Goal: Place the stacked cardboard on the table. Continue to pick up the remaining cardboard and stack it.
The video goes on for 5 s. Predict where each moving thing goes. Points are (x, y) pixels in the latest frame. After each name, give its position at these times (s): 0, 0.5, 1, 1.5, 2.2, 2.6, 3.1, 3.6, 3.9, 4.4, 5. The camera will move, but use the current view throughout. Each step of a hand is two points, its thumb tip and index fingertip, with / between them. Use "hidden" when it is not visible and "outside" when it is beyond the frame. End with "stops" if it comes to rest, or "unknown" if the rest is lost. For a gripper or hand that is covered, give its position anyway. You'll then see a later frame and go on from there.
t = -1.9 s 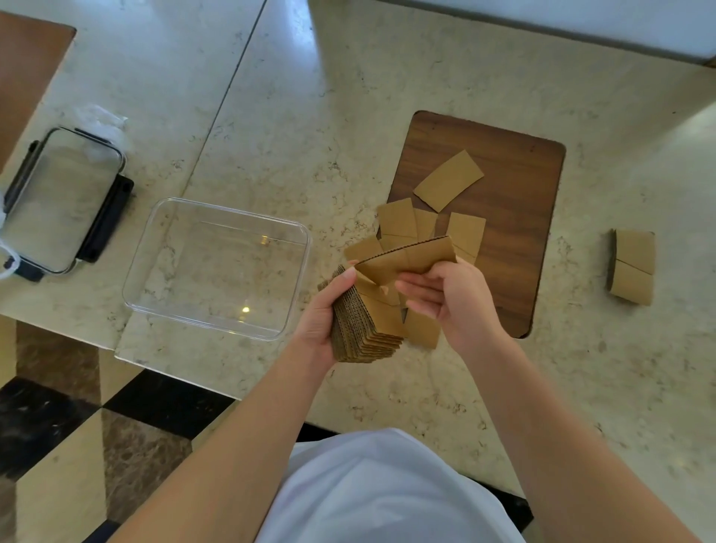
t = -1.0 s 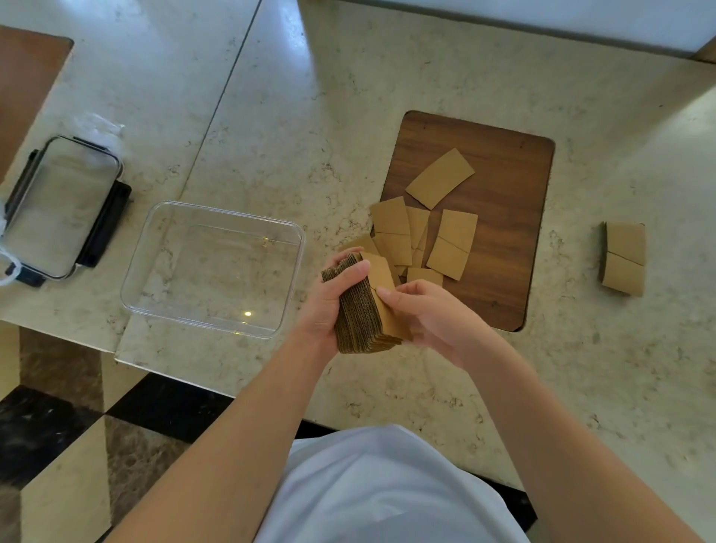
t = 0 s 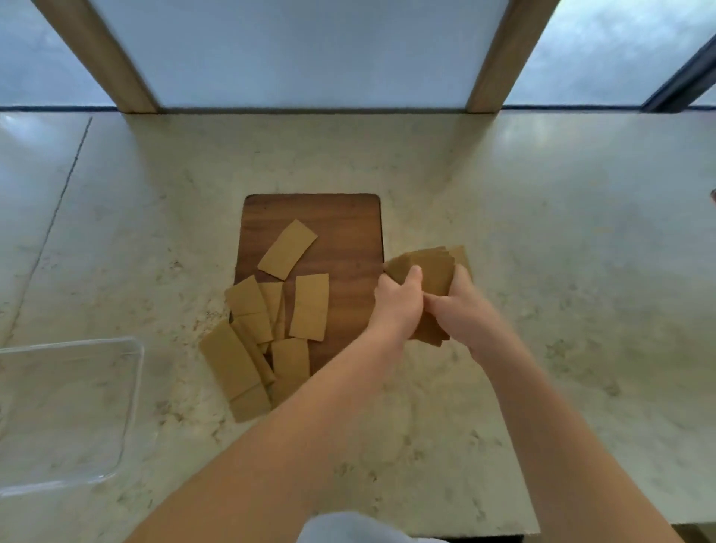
thick stack of brown cardboard sleeves: (425, 289) (461, 254) (460, 258) (463, 265) stops
small bundle of brown cardboard sleeves: (233, 367) (233, 367) (233, 367) (233, 367) (201, 357) (184, 428) (203, 432) (249, 418) (242, 390) (247, 410) (191, 447)
brown cardboard sleeve: hidden hidden hidden hidden (242, 350) (229, 344) (233, 346) (282, 366) (275, 383) (264, 416) hidden
left hand: (412, 266)/(395, 278) (449, 247)/(449, 258) (454, 244)/(446, 254) (253, 348)/(211, 357) (217, 354)/(192, 354) (178, 406)/(220, 393) (208, 440)/(211, 419) (240, 425)/(228, 392) (230, 364)/(258, 358) (237, 368)/(275, 361) (197, 406)/(208, 377)
right hand: (412, 288)/(437, 270) (457, 256)/(467, 254) (453, 249)/(475, 250) (330, 339)/(333, 321) (250, 368)/(265, 347) (226, 380)/(251, 352) (239, 352)/(242, 361) (263, 398)/(265, 386) (264, 397)/(256, 394) (273, 412)/(224, 418) (219, 376)/(250, 338)

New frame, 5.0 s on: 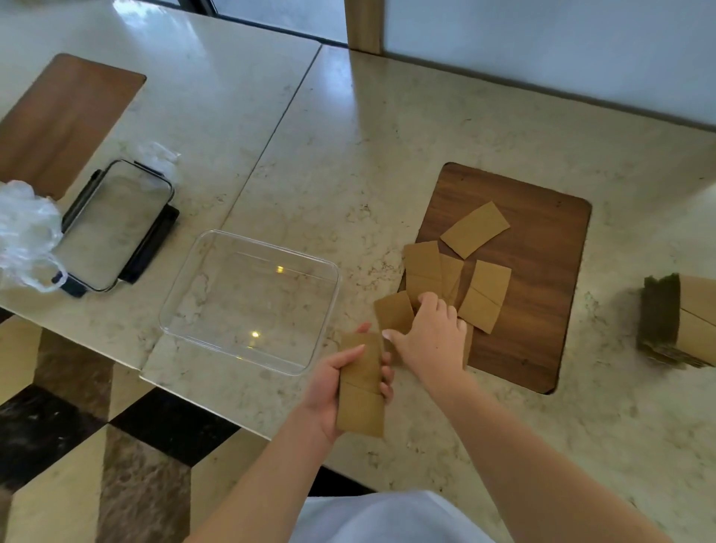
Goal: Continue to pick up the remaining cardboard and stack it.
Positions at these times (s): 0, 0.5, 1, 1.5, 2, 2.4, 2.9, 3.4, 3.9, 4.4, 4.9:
small bundle of brown cardboard sleeves: (361, 384) (377, 373) (400, 343) (387, 332) (392, 322) (401, 342) (390, 340) (401, 337) (406, 335) (403, 344) (404, 345)
brown cardboard sleeve: (395, 315) (424, 309) (400, 338) hidden hidden hidden hidden hidden hidden hidden hidden
brown cardboard sleeve: (423, 272) (423, 272) (423, 272) (420, 269) (413, 319) hidden hidden hidden hidden hidden hidden
brown cardboard sleeve: (450, 278) (450, 278) (450, 278) (450, 278) (450, 278) (433, 284) (433, 282) (413, 321) hidden hidden hidden
brown cardboard sleeve: hidden hidden hidden hidden hidden hidden (448, 303) (448, 303) (438, 287) (436, 288) hidden
left hand: (374, 350)/(383, 326) (372, 329)/(399, 328) (372, 302)/(405, 292) (389, 289)/(400, 291) (391, 281)/(409, 282) (404, 302)/(413, 291) (388, 295)/(405, 297) (425, 305)/(440, 314) (421, 317)/(425, 296) (393, 284)/(433, 314) (407, 294)/(423, 299)
right hand: (383, 328)/(417, 305) (423, 315)/(422, 322) (441, 340)/(411, 331) (407, 275)/(440, 259) (424, 302)/(417, 308) (428, 282)/(464, 261) (441, 270)/(461, 255) (421, 304)/(430, 283) (427, 293)/(453, 256) (445, 267)/(450, 250) (435, 373)/(441, 321)

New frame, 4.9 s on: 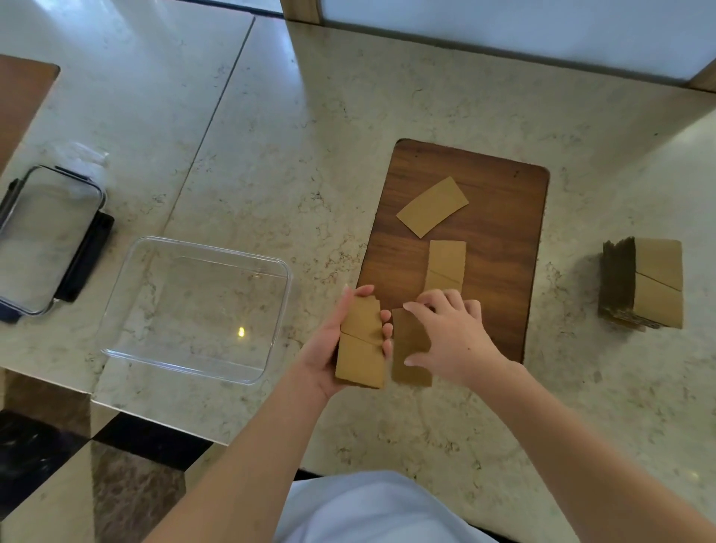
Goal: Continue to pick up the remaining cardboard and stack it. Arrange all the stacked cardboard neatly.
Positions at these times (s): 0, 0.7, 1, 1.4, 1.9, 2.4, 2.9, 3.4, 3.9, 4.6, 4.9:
thick stack of brown cardboard sleeves: (646, 282) (646, 282) (646, 282) (646, 282) (646, 282) (646, 282) (646, 282) (646, 282) (646, 282) (662, 261) (647, 262)
small bundle of brown cardboard sleeves: (361, 341) (400, 324) (389, 309) (378, 293) (379, 291) (384, 282) (384, 310) (414, 380) (558, 411) (709, 255) hidden
brown cardboard sleeve: (412, 347) (406, 317) hidden hidden hidden hidden hidden hidden hidden hidden hidden
brown cardboard sleeve: (445, 271) (445, 271) (443, 273) (446, 261) (420, 245) hidden hidden hidden hidden hidden hidden
brown cardboard sleeve: (432, 206) (432, 206) (432, 206) (432, 206) (432, 206) (422, 205) (438, 253) (490, 343) (561, 398) hidden hidden
left hand: (361, 287)/(380, 290) (429, 297)/(428, 277) (393, 255)/(412, 257) (371, 243)/(397, 255) (386, 240)/(412, 258) (403, 261)/(402, 237) (409, 288)/(403, 262) (443, 342)/(437, 320) (615, 398)/(580, 342) (705, 278)/(681, 270) (703, 268)/(666, 271)
right hand: (401, 362)/(405, 308) (413, 259)/(402, 257) (425, 295)/(440, 243) (459, 244)/(453, 260) (423, 246)/(417, 249) (415, 213)/(454, 179) (453, 257)/(454, 242) (492, 343)/(494, 350) (629, 331)/(589, 335) outside/(712, 276) (693, 279)/(674, 278)

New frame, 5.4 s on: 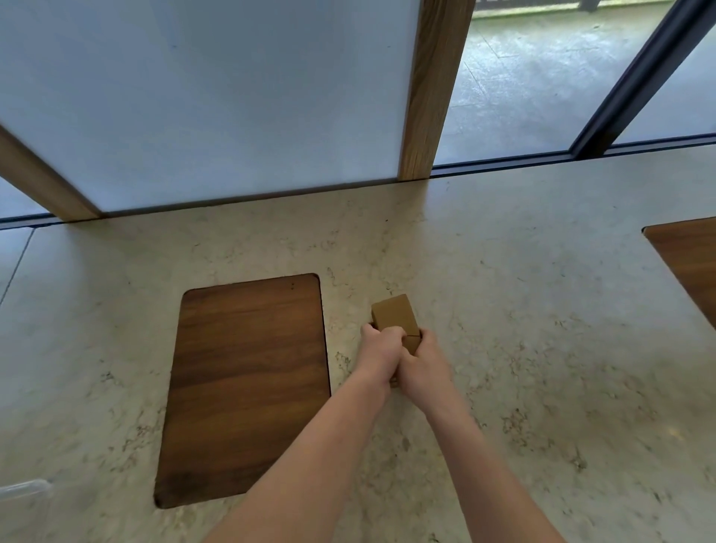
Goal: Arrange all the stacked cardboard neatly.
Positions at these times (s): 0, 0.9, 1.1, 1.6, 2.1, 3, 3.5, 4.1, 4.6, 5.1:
thick stack of brown cardboard sleeves: (397, 330) (361, 443) (309, 523) outside outside outside outside outside stops
left hand: (399, 335)/(389, 330) (376, 452)/(377, 445) (322, 530)/(332, 509) outside outside/(272, 515) outside/(253, 532) outside/(254, 515) outside/(247, 496) stops
right hand: (395, 344)/(406, 335) (353, 468)/(364, 423) outside/(314, 478) outside/(333, 452) outside/(331, 492) outside/(327, 511) outside/(326, 486) outside/(329, 469) outside/(326, 470) outside/(325, 467)

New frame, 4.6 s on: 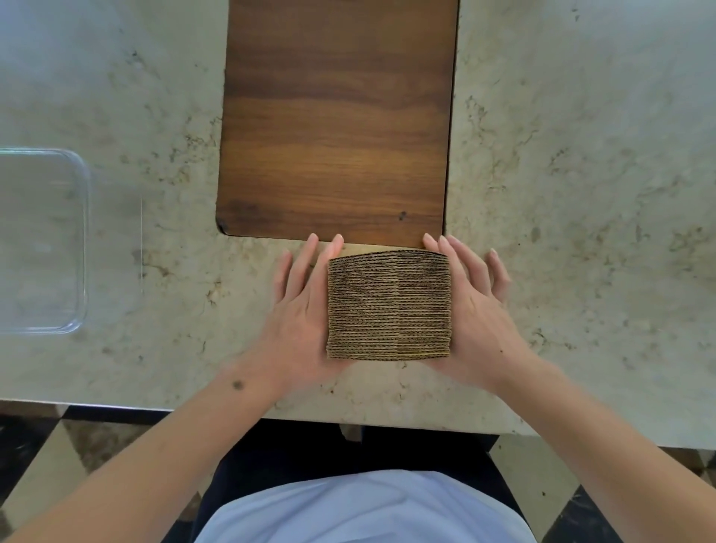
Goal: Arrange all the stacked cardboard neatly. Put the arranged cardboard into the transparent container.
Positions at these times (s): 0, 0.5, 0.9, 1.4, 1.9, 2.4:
thick stack of brown cardboard sleeves: (389, 305) (389, 303) (378, 282) (257, 280) outside outside
left hand: (371, 340)/(335, 248) (374, 337)/(331, 247) (377, 344)/(345, 235) (241, 316)/(207, 225) outside outside
right hand: (398, 337)/(433, 240) (404, 359)/(443, 230) (395, 343)/(412, 239) (255, 360)/(300, 282) outside outside

